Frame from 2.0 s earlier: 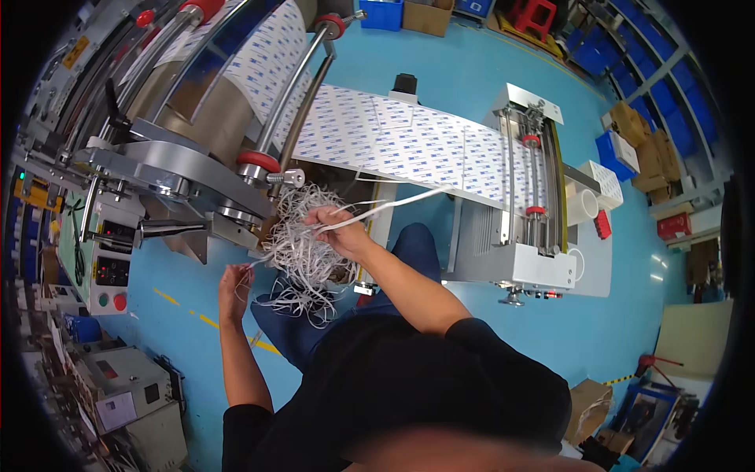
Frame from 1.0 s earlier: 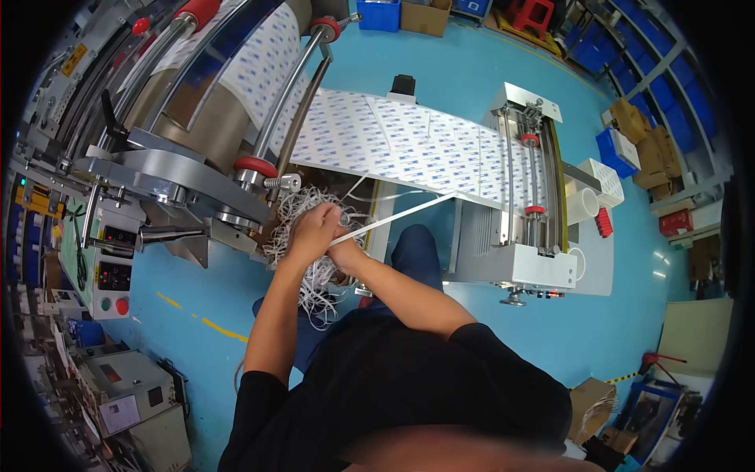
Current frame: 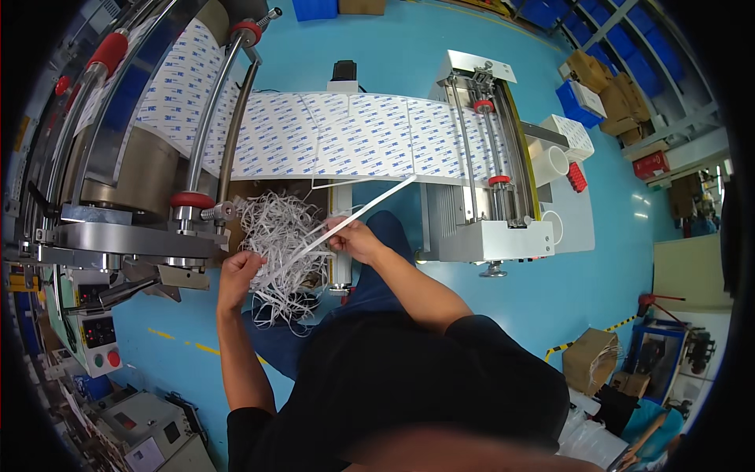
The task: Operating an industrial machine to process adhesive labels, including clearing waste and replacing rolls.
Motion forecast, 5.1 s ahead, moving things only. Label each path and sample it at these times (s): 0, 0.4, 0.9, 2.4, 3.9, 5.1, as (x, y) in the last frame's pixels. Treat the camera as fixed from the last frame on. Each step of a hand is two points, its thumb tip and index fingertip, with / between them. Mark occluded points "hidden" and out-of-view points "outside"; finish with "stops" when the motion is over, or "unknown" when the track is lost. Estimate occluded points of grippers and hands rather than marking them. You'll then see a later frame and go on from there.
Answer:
white paper waste strips: (330, 232) (323, 220) (316, 241) (318, 221) (310, 232) (329, 240)
left hand: (256, 255)/(262, 264) (239, 261)/(244, 272) (228, 291)/(232, 302) (276, 234)/(275, 229) (280, 213)/(290, 222) (219, 262)/(238, 266)
right hand: (332, 227)/(326, 224) (328, 227)/(321, 224) (293, 242)/(283, 225) (311, 207)/(308, 206) (286, 255)/(279, 251) (349, 267)/(334, 251)

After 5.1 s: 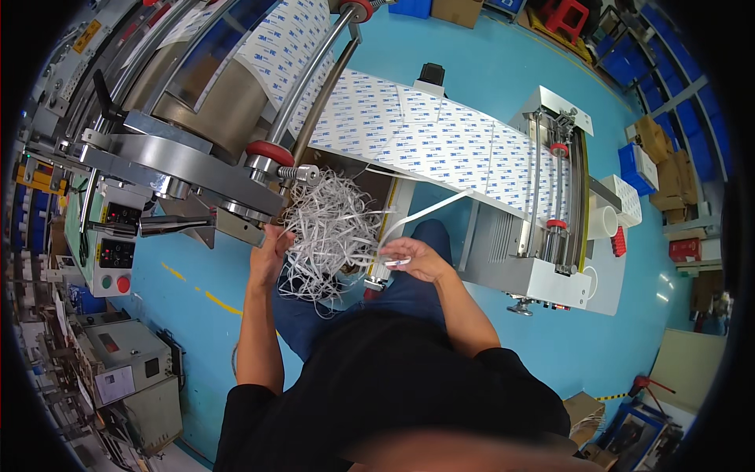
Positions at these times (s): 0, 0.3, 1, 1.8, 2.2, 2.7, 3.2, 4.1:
white paper waste strips: (389, 234) (377, 211) (367, 233) (387, 228) (387, 209) (366, 211) (372, 210) (368, 220)
left hand: (270, 223)/(288, 233) (278, 228)/(286, 236) (247, 257)/(254, 263) (368, 196)/(376, 202) (342, 200)/(339, 200) (293, 237)/(296, 239) (290, 233)/(296, 234) (255, 260)/(257, 266)
right hand: (400, 265)/(389, 245) (404, 247)/(398, 231) (353, 212)/(344, 201) (352, 235)/(348, 230) (388, 208)/(383, 203) (354, 212)/(346, 196) (376, 215)/(375, 204) (348, 214)/(344, 196)

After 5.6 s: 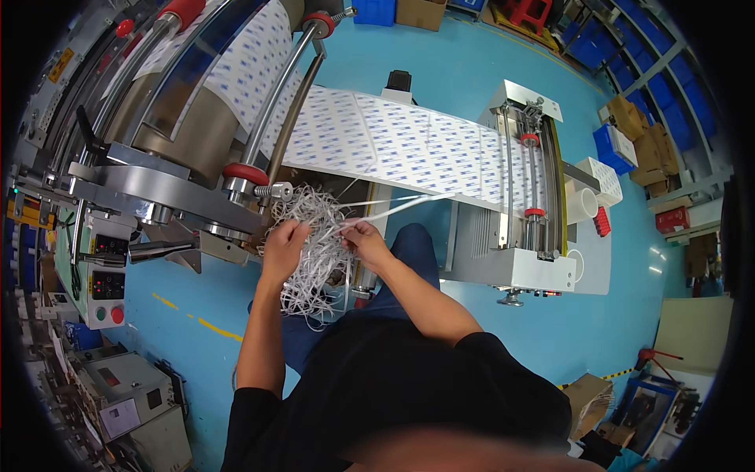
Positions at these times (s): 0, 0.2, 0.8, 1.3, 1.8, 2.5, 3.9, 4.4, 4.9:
white paper waste strips: (348, 221) (351, 240) (355, 215) (354, 217) (352, 253) (354, 248) (335, 229) (340, 237) (345, 233)
left hand: (307, 221)/(307, 231) (287, 257)/(288, 265) (262, 256)/(266, 269) (264, 260)/(266, 273) (256, 279)/(257, 288) (293, 240)/(290, 233) (272, 260)/(279, 265) (277, 245)/(275, 239) (262, 245)/(263, 246)
right hand: (346, 232)/(343, 227) (344, 228)/(341, 222) (358, 221)/(355, 218) (354, 225)/(351, 221) (341, 227)/(336, 217) (324, 232)/(315, 230) (324, 230)/(320, 207) (328, 223)/(321, 223) (317, 225)/(310, 230)

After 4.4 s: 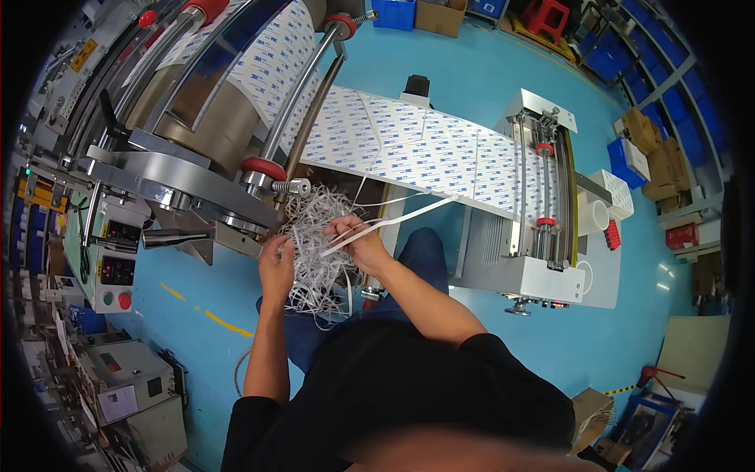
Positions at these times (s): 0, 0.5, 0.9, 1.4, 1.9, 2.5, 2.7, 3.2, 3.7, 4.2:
white paper waste strips: (352, 237) (357, 234) (351, 245) (345, 233) (342, 224) (336, 235) (324, 242) (332, 230) (347, 236) (356, 237)
left hand: (289, 242)/(287, 237) (274, 242)/(275, 243) (296, 234)/(302, 237) (313, 228)/(313, 230) (309, 231)/(306, 228) (276, 265)/(274, 264) (271, 275)/(270, 273) (247, 243)/(269, 235) (340, 200)/(348, 211) (321, 226)/(317, 228)
right hand: (340, 223)/(334, 223) (329, 225)/(322, 229) (298, 262)/(294, 263) (355, 226)/(349, 219) (351, 225)/(345, 221) (318, 234)/(308, 218) (313, 239)/(307, 235) (337, 214)/(332, 213) (329, 225)/(328, 222) (357, 211)/(350, 198)

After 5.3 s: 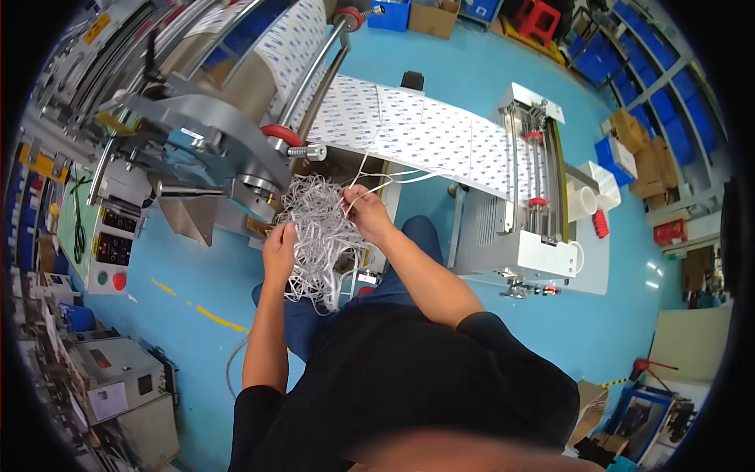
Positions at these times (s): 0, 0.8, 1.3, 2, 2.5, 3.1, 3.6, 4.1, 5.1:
white paper waste strips: (356, 198) (339, 227) (362, 220) (358, 216) (343, 237) (372, 234) (345, 192) (358, 203) (343, 200)
left hand: (290, 227)/(293, 226) (323, 208)/(328, 207) (312, 218)/(314, 221) (291, 237)/(289, 243) (251, 248)/(256, 254) (360, 189)/(360, 195) (321, 203)/(321, 209) (283, 238)/(286, 246) (271, 243)/(275, 254)
right hand: (348, 190)/(343, 195) (316, 244)/(309, 242) (353, 219)/(348, 217) (335, 211)/(330, 195) (314, 220)/(304, 223) (328, 237)/(322, 233) (342, 212)/(335, 209) (356, 202)/(352, 193) (341, 194)/(332, 183)

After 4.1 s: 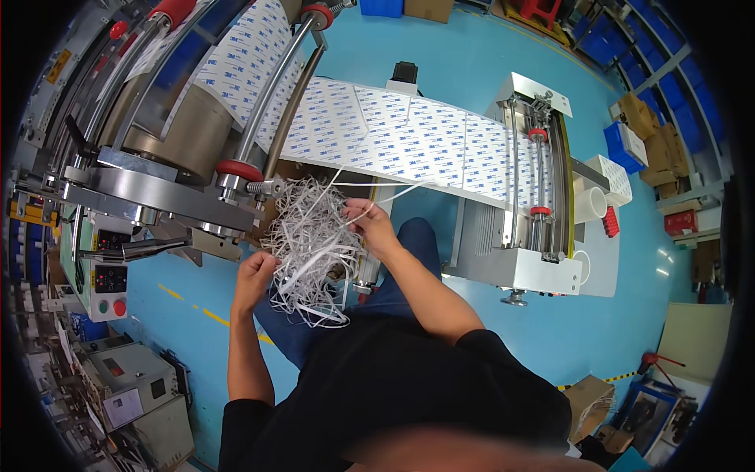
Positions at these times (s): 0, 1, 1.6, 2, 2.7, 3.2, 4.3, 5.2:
white paper waste strips: (352, 217) (334, 216) (310, 240) (323, 234) (332, 204) (328, 225) (315, 222) (294, 239)
left hand: (274, 258)/(279, 265) (262, 264)/(267, 274) (229, 274)/(235, 279) (301, 216)/(306, 216) (304, 208)/(307, 212) (268, 243)/(270, 250) (262, 252)/(263, 254) (233, 241)/(234, 240)
right hand: (350, 215)/(346, 205) (331, 212)/(322, 198) (288, 252)/(284, 253) (303, 259)/(295, 253) (335, 220)/(329, 213) (303, 218)/(298, 207) (301, 209)/(293, 207) (272, 233)/(268, 236)

